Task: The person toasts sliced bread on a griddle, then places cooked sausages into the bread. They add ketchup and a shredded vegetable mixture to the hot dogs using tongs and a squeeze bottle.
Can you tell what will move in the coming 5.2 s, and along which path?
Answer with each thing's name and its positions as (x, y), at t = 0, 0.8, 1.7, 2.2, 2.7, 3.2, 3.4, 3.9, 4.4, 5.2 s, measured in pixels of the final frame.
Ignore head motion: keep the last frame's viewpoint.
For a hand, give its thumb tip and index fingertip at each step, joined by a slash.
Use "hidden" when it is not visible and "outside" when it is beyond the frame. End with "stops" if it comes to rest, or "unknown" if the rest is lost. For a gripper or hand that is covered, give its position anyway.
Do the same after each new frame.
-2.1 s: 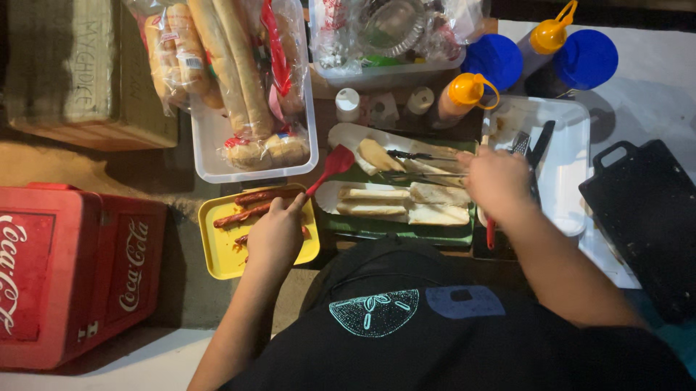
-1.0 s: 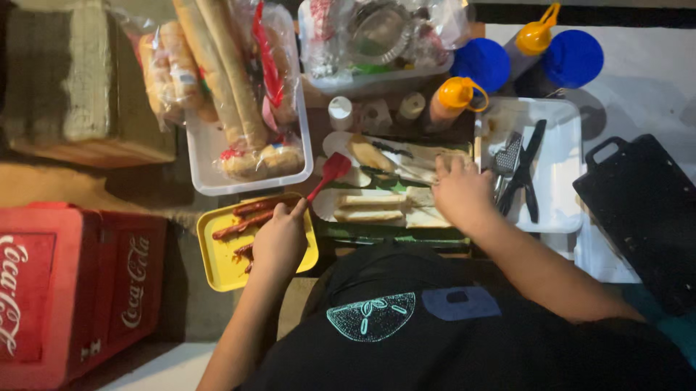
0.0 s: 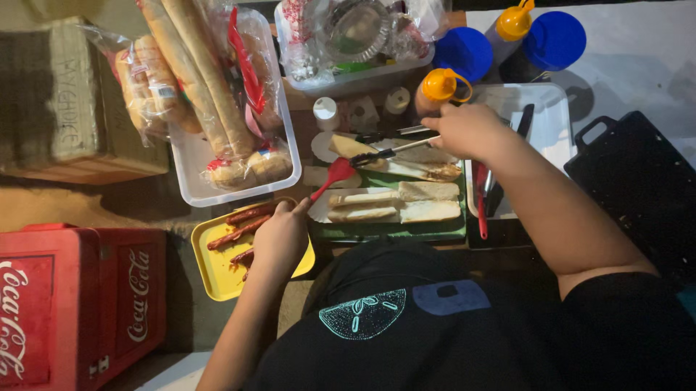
red silicone spatula: (326, 186) (325, 186) (326, 184) (329, 179) (316, 185) (326, 172) stops
metal tongs with black tips: (398, 143) (403, 145) (402, 144) (409, 144) (406, 131) (394, 127) (397, 129) (404, 171) (409, 171) (420, 167)
left hand: (299, 220)/(309, 199) (302, 220)/(308, 200) (301, 220)/(309, 198) (303, 222)/(310, 194) (292, 238)/(297, 205) (300, 216)/(309, 189) (303, 214)/(310, 187) (305, 208)/(311, 186) (302, 203)/(310, 185) (304, 195)/(309, 186)
right hand: (434, 147)/(425, 123) (450, 151)/(425, 128) (441, 145)/(424, 134) (452, 149)/(437, 127) (443, 121)/(424, 122) (433, 125)/(417, 123) (438, 127)/(416, 123) (453, 171)/(422, 161) (448, 179)/(424, 164) (474, 174)/(452, 160)

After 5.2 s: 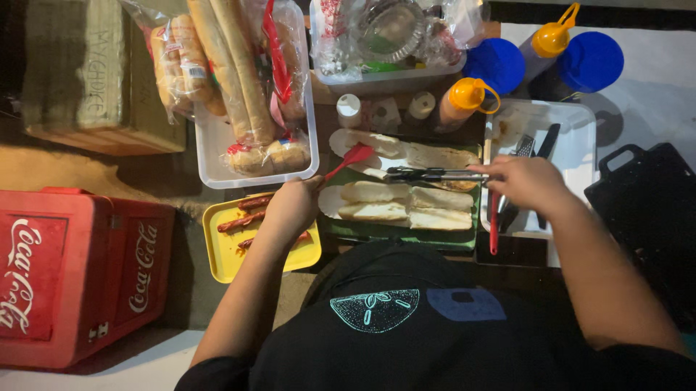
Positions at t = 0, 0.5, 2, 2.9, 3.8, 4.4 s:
red silicone spatula: (340, 167) (340, 162) (339, 161) (340, 211) (330, 201) (326, 204)
metal tongs with black tips: (437, 175) (450, 160) (413, 164) (506, 204) (424, 218) (427, 219)
left hand: (318, 189)/(324, 181) (325, 183)/(322, 182) (318, 186)/(323, 178) (307, 231)/(314, 221) (304, 230)/(312, 217) (298, 234)/(302, 216)
right hand: (491, 188)/(471, 171) (499, 176)/(480, 157) (449, 184)/(436, 163) (509, 223)/(500, 196) (471, 238)/(454, 221) (469, 250)/(461, 217)

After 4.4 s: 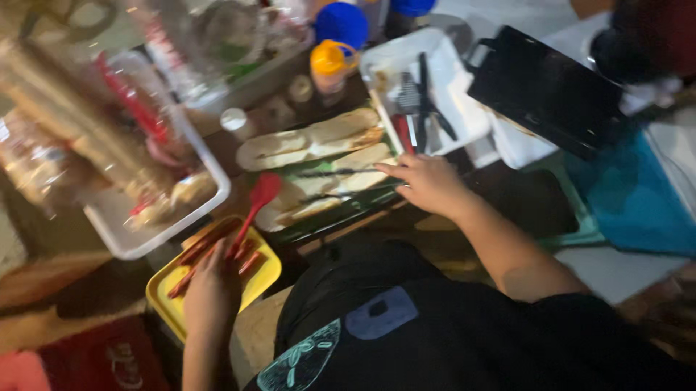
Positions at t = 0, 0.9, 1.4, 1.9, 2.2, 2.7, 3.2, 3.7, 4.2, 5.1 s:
red silicone spatula: (250, 217) (423, 171) (423, 159) (391, 155) (390, 161) (388, 169) (386, 175) (380, 176) (370, 185) (144, 319)
metal tongs with black tips: (348, 182) (534, 152) (522, 84) (600, 131) (510, 96) (502, 126) (553, 155) (583, 160) (573, 128) (307, 213)
left hand: (235, 258)/(233, 240) (393, 214)/(391, 197) (388, 197)/(384, 181) (355, 192)/(356, 178) (353, 198)/(351, 184) (351, 201)/(352, 187) (344, 207)/(345, 193) (339, 213)/(342, 196) (341, 235)/(338, 215) (152, 376)/(141, 359)
right hand: (397, 190)/(374, 165) (519, 172)/(540, 150) (515, 110)/(529, 99) (585, 144)/(602, 137) (501, 114)/(516, 105) (489, 142)/(510, 133) (539, 167)/(553, 162) (569, 170)/(593, 162) (554, 159)/(583, 145) (343, 211)/(322, 195)

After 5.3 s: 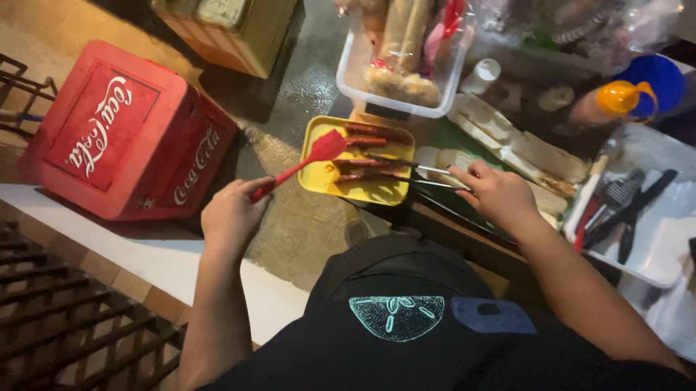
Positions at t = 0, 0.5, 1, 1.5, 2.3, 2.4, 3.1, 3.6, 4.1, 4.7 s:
red silicone spatula: (299, 166) (293, 160) (295, 156) (296, 151) (327, 152) (329, 152) (335, 152) (333, 152) (305, 165) (283, 169)
metal tongs with black tips: (419, 174) (419, 158) (424, 163) (423, 161) (540, 134) (536, 133) (561, 122) (563, 124) (525, 134) (408, 143)
cooked red sausage: (364, 163) (364, 163) (372, 160) (373, 159) (491, 118) stops
left hand: (271, 197)/(272, 182) (259, 189)/(261, 176) (262, 185)/(264, 171) (260, 183)/(262, 168) (292, 195)/(291, 175) (293, 196)/(291, 177) (302, 193)/(299, 174) (301, 194)/(299, 176) (277, 205)/(274, 189) (258, 203)/(258, 189)
right hand: (458, 194)/(451, 170) (468, 173)/(457, 151) (465, 177)/(454, 157) (461, 177)/(453, 154) (583, 158)/(582, 142) (575, 157)/(571, 141) (595, 148)/(596, 125) (606, 142)/(600, 126) (549, 169)/(546, 142) (447, 161)/(440, 137)

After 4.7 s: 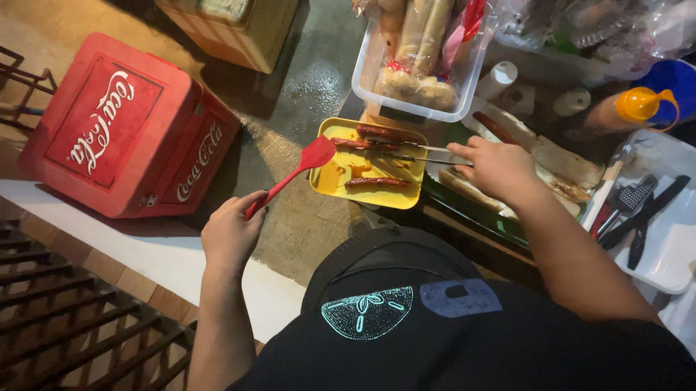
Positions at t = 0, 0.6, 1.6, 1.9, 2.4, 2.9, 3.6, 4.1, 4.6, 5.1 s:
red silicone spatula: (291, 176) (301, 164) (380, 185) (361, 201) (371, 181) (337, 138) (296, 170) (291, 160) (307, 153) (342, 158)
metal tongs with black tips: (419, 151) (428, 187) (607, 154) (577, 135) (631, 142) (627, 167) (408, 179) (414, 181) (425, 186) (519, 193)
cooked red sausage: (378, 182) (387, 178) (587, 164) (567, 170) (561, 166) stops
cooked red sausage: (363, 144) (363, 144) (363, 144) (363, 144) (363, 144) (363, 144) (366, 158) (364, 171) (380, 174) (481, 168)
left hand: (265, 210)/(265, 196) (266, 204)/(265, 185) (341, 229)/(343, 210) (332, 250)/(329, 231) (334, 228)/(333, 207) (299, 182)/(300, 163) (267, 199)/(269, 186) (260, 192)/(261, 178) (272, 185)/(273, 168) (300, 190)/(303, 171)
right hand: (459, 172)/(452, 146) (473, 205)/(466, 186) (652, 123)/(622, 122) (593, 122)/(588, 122) (676, 125)/(654, 126) (682, 194)/(681, 169) (447, 200)/(442, 176) (453, 201)/(443, 175) (463, 207)/(456, 188) (562, 226)/(559, 207)

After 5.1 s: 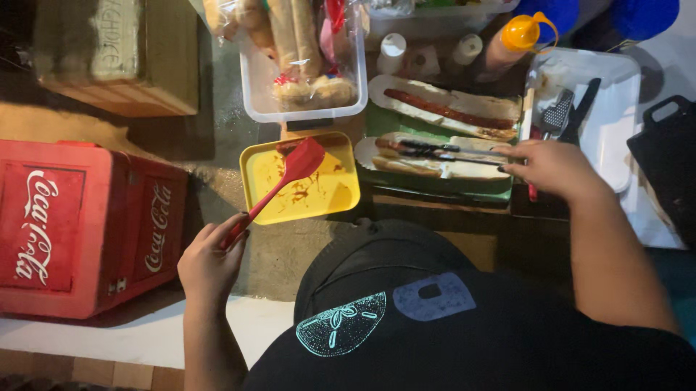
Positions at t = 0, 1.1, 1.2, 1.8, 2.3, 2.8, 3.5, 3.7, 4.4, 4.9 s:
red silicone spatula: (276, 188) (343, 180) (354, 174) (357, 172) (370, 194) (378, 188) (379, 181) (377, 183) (364, 151) (257, 191)
metal tongs with black tips: (457, 153) (455, 129) (454, 131) (458, 135) (459, 131) (461, 132) (459, 127) (461, 127) (460, 128) (389, 149)
toasted split bun: (410, 155) (410, 155) (410, 155) (413, 151) (415, 149) (417, 145) (417, 138) (417, 136) (420, 138) (409, 139)
left hand: (246, 234)/(242, 216) (315, 218)/(317, 200) (327, 211)/(329, 195) (334, 202)/(339, 187) (343, 219)/(347, 209) (356, 213)/(359, 204) (358, 207)/(359, 199) (355, 209)/(356, 201) (341, 177)/(347, 160) (238, 230)/(238, 219)
right hand: (504, 170)/(495, 153) (498, 141)/(490, 120) (495, 139)/(484, 120) (502, 146)/(492, 132) (499, 139)/(489, 122) (504, 137)/(491, 127) (498, 138)/(488, 122) (499, 139)/(491, 121) (500, 143)/(493, 123) (438, 164)/(425, 137)

